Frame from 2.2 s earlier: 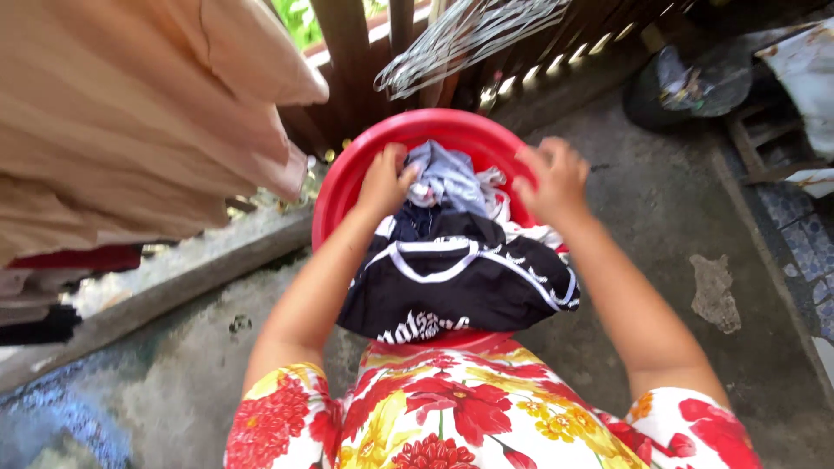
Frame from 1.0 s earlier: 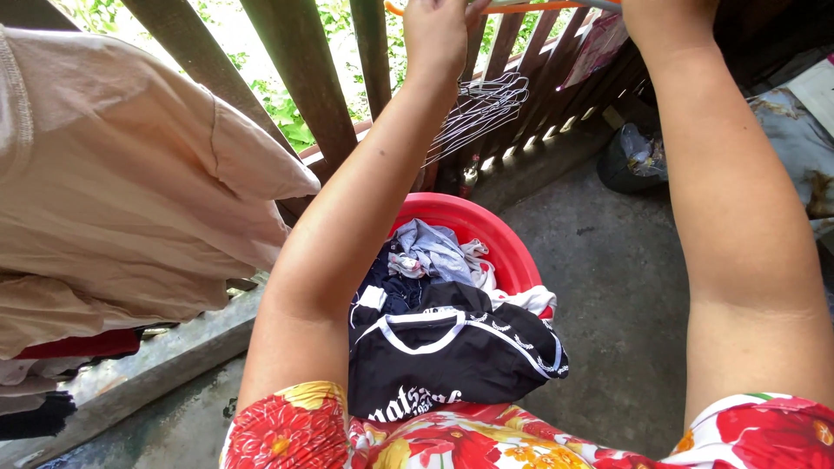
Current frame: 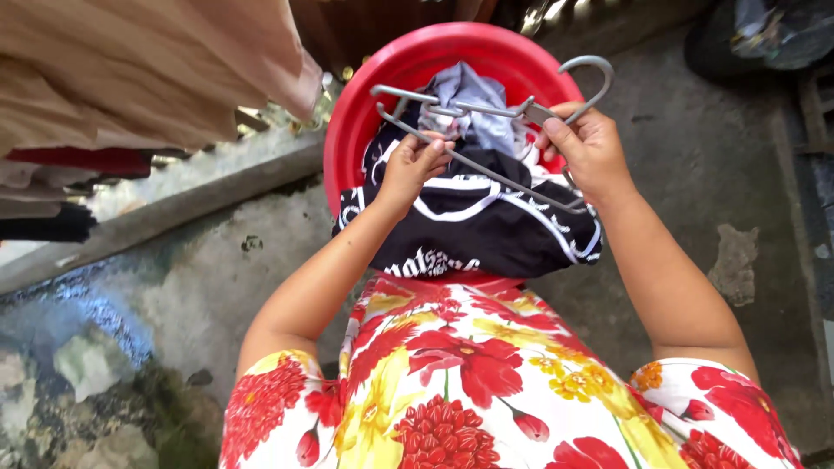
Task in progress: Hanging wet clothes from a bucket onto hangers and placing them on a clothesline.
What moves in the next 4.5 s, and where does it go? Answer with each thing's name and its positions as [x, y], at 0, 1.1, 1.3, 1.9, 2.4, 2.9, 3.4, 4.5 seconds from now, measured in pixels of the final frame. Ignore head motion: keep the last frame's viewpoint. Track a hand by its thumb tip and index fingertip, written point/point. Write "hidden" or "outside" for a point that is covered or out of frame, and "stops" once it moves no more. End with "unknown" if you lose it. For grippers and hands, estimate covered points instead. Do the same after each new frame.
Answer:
grey plastic hanger: [511, 134] [485, 181] [469, 179] [462, 184] [460, 182] [455, 189] [442, 174] [456, 171]
left hand: [440, 142]/[439, 138] [415, 183]/[413, 178] [423, 184]/[420, 179] [422, 182]/[422, 179] [444, 189]/[442, 188] [426, 201]/[407, 197] [412, 189]/[394, 190] [430, 196]/[415, 184]
right hand: [549, 120]/[544, 115] [502, 175]/[498, 170] [485, 172]/[481, 169] [475, 183]/[473, 181] [470, 185]/[466, 181] [481, 178]/[467, 200] [516, 221]/[516, 212] [479, 185]/[478, 175]

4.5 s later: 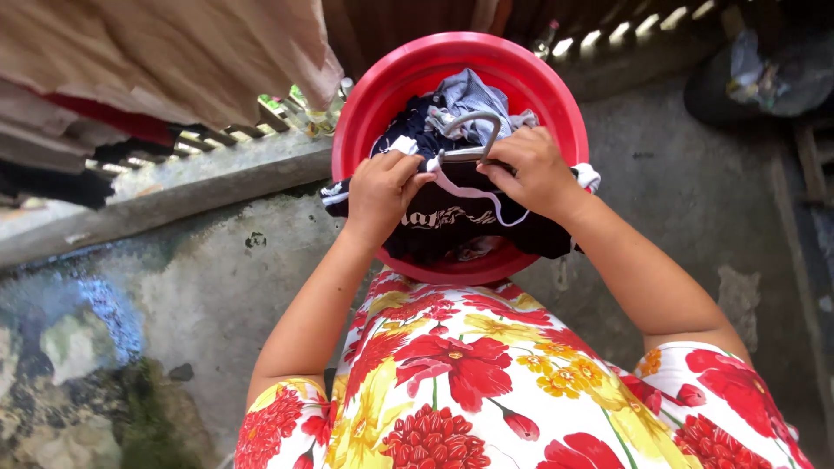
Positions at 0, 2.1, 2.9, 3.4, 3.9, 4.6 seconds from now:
grey plastic hanger: [463, 154] hidden hidden hidden hidden outside
black long-sleeved shirt with white trim: [463, 219] [188, 153] [121, 215] [81, 165] [153, 59] outside
right hand: [485, 170]/[485, 160] outside unknown

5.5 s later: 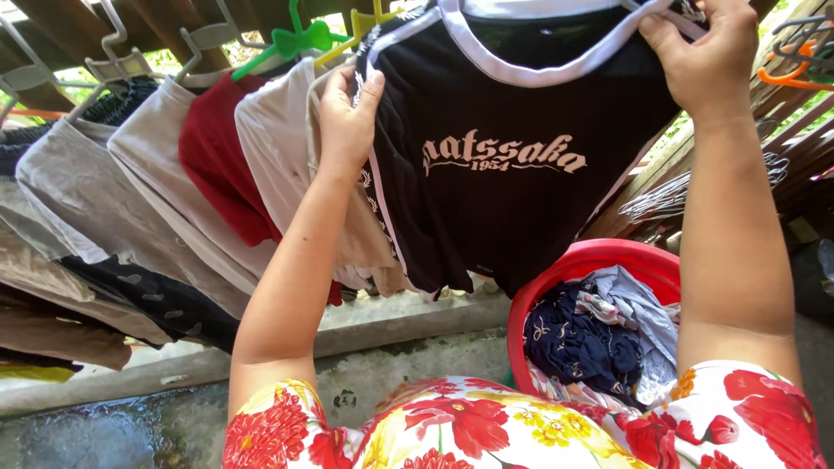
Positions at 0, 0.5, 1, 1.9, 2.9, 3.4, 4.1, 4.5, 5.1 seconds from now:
grey plastic hanger: [639, 7] [685, 12] [689, 12] hidden hidden hidden hidden hidden hidden
black long-sleeved shirt with white trim: [508, 150] [537, 155] [541, 151] [518, 150] [478, 166] [463, 178] [453, 178] [443, 183] [429, 218]
left hand: [376, 78]/[370, 67] [439, 66]/[433, 49] [438, 63]/[429, 45] [402, 64]/[403, 55] [363, 119]/[357, 107] [364, 189]/[360, 186] [377, 265]/[367, 265] [373, 294]/[368, 301] [376, 363]/[372, 359]
right hand: [648, 20]/outside [698, 35]/[723, 27] [695, 38]/[732, 26] [664, 23]/[707, 16] [612, 79]/[618, 72] [609, 142]/[603, 130] [573, 171]/[571, 153] [546, 201]/[554, 189] [543, 398]/[546, 383]

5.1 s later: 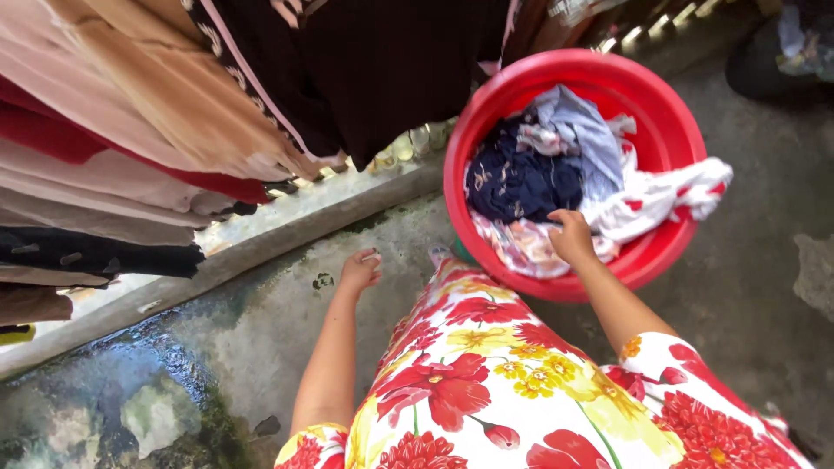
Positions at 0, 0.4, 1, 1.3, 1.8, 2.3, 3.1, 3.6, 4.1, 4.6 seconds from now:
orange and floral dress: hidden hidden hidden hidden hidden hidden [617, 167] [639, 173] [669, 168] [722, 133]
left hand: [377, 255]/[370, 251] [439, 266]/[435, 260] [547, 259]/[540, 252] [574, 257]/[566, 251] [579, 248]/[571, 245] [580, 241]/[572, 240] [566, 245]/[559, 243] [565, 230]/[561, 226] [630, 198]/[621, 165] [667, 170]/[655, 136]
right hand: [549, 230]/[549, 216] [573, 258]/[571, 244] [670, 278]/[670, 266] [691, 251]/[690, 234] [652, 190]/[632, 181] [610, 208]/[600, 183] [619, 181]/[616, 184] [651, 199]/[658, 191] [729, 184]/[755, 177] [806, 139]/outside

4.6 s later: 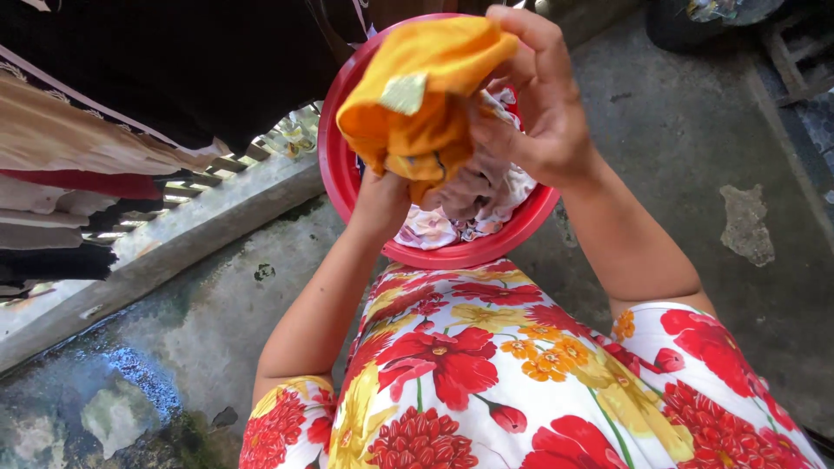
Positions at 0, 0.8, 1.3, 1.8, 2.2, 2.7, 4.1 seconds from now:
orange and floral dress: [430, 124] [411, 158] [423, 166] [429, 156] [443, 145] [423, 167] [433, 184]
left hand: [411, 163]/[413, 128] [389, 140]/[383, 141] [443, 233]/[430, 211] [444, 216]/[450, 201] [435, 187]/[442, 187] [429, 199]/[438, 203] [431, 219]/[419, 196]
right hand: [475, 128]/[499, 21] [457, 253]/[453, 239] [458, 223]/[459, 217] [503, 156]/[503, 148] [566, 113]/[568, 97] [440, 225]/[444, 209] [461, 208]/[459, 192]

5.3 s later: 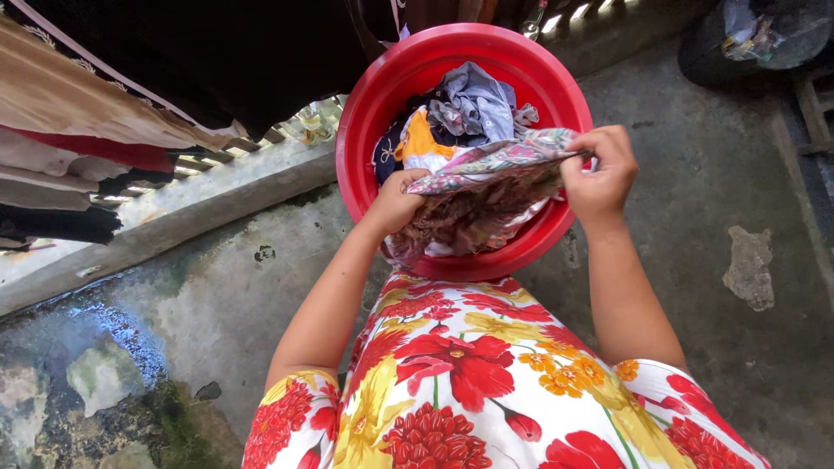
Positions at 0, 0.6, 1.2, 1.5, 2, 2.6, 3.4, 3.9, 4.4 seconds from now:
orange and floral dress: [472, 185] [455, 191] [452, 180] [448, 178] [469, 179] [464, 192] [479, 200] [477, 193] [465, 172]
left hand: [421, 205]/[436, 193] [409, 187]/[397, 167] [444, 219]/[440, 192] [436, 195]/[434, 195] [448, 186]/[454, 185] [399, 145]/[397, 141] [467, 208]/[468, 204] [449, 176]/[454, 181] [434, 150]/[444, 130]
right hand: [576, 157]/[568, 154] [515, 176]/[506, 163] [463, 239]/[455, 224] [471, 233]/[464, 222] [473, 209]/[473, 204] [522, 185]/[508, 173] [528, 162]/[519, 156] [522, 160]/[524, 150] [497, 168]/[500, 144]

